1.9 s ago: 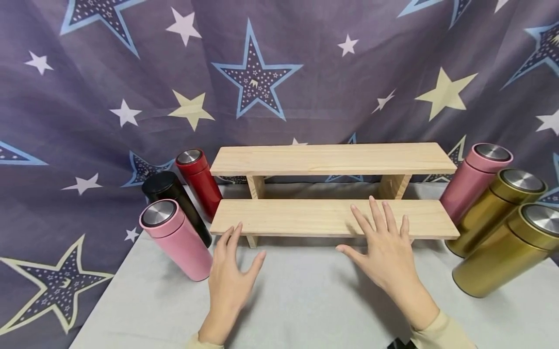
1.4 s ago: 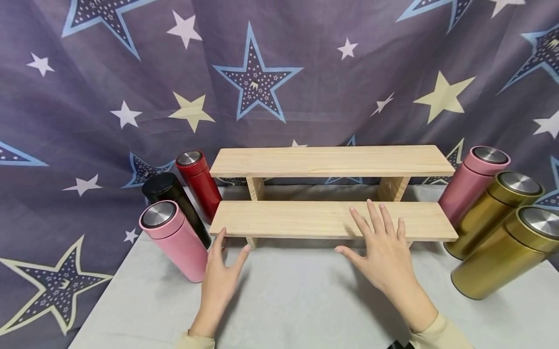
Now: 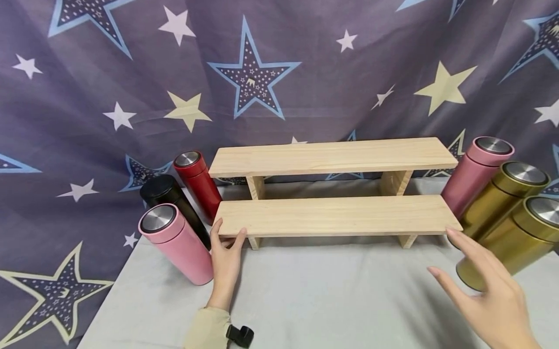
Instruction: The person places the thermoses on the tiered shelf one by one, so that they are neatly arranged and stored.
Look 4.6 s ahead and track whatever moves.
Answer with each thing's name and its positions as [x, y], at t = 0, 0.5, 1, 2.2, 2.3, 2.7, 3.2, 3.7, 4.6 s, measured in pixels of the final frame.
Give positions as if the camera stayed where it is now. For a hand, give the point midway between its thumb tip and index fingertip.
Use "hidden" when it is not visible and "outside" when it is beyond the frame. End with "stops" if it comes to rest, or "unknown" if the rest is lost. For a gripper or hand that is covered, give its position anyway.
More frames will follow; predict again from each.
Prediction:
gold thermos: [514, 242] [514, 242] [514, 242] [505, 245] [505, 245] [503, 245] [502, 238] [482, 222] [422, 197]

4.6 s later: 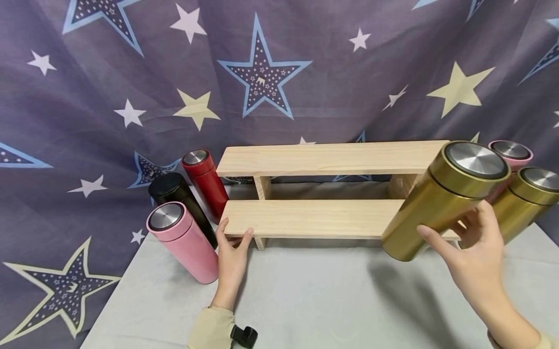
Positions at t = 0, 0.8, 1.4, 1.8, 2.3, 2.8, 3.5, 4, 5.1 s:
gold thermos: [439, 202] [391, 188] [346, 181] [320, 177] [300, 159] [287, 145] [267, 118] [262, 108] [274, 108]
right hand: [429, 211] [383, 193] [340, 186] [315, 180] [297, 160] [283, 146] [266, 120] [261, 109] [271, 106]

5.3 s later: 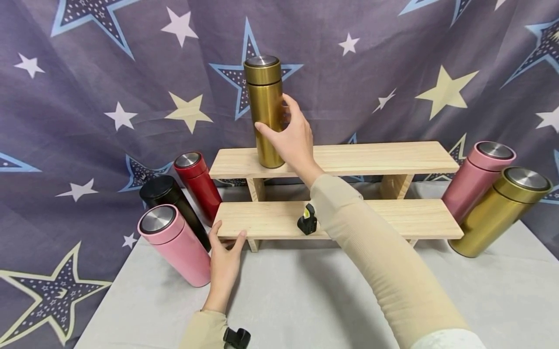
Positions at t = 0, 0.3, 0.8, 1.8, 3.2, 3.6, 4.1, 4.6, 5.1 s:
right hand: [264, 109] [265, 109] [264, 114] [310, 153] [402, 203] [426, 212] [455, 220] [484, 224] [502, 226]

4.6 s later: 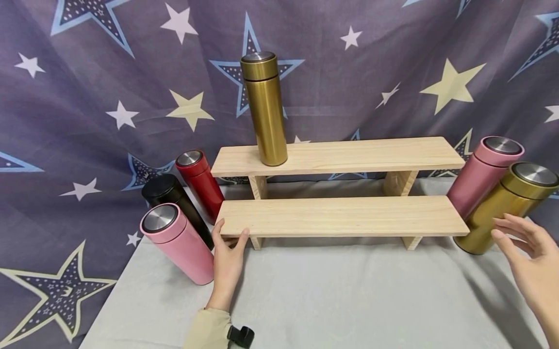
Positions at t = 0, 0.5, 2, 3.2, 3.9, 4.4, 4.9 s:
gold thermos: [506, 206] [506, 206] [503, 207] [513, 213] [506, 214] [486, 214] [454, 209]
right hand: [490, 221] [509, 223] [487, 216] [506, 222] [494, 226] [476, 225] [434, 221]

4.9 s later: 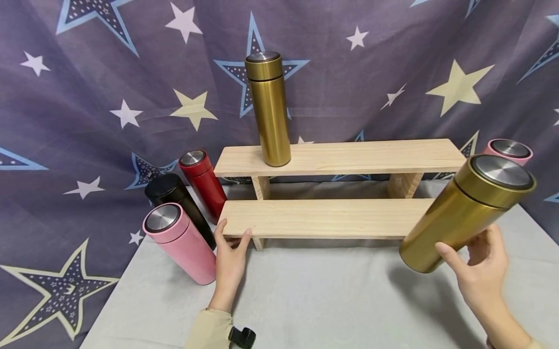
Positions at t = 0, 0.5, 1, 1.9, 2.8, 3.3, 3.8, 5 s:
gold thermos: [462, 213] [432, 202] [408, 187] [396, 157] [369, 118] [360, 106] [352, 106] [336, 103]
right hand: [440, 225] [412, 213] [391, 200] [381, 171] [358, 130] [351, 118] [344, 115] [331, 113]

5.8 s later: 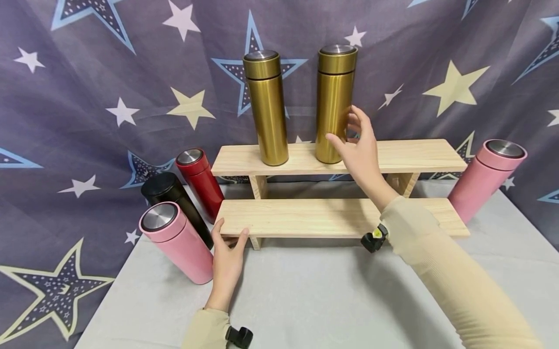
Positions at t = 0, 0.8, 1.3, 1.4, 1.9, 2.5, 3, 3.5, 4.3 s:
right hand: [334, 120] [374, 167] [410, 186] [415, 189] [443, 199] [465, 205] [482, 203] [482, 196] [471, 188]

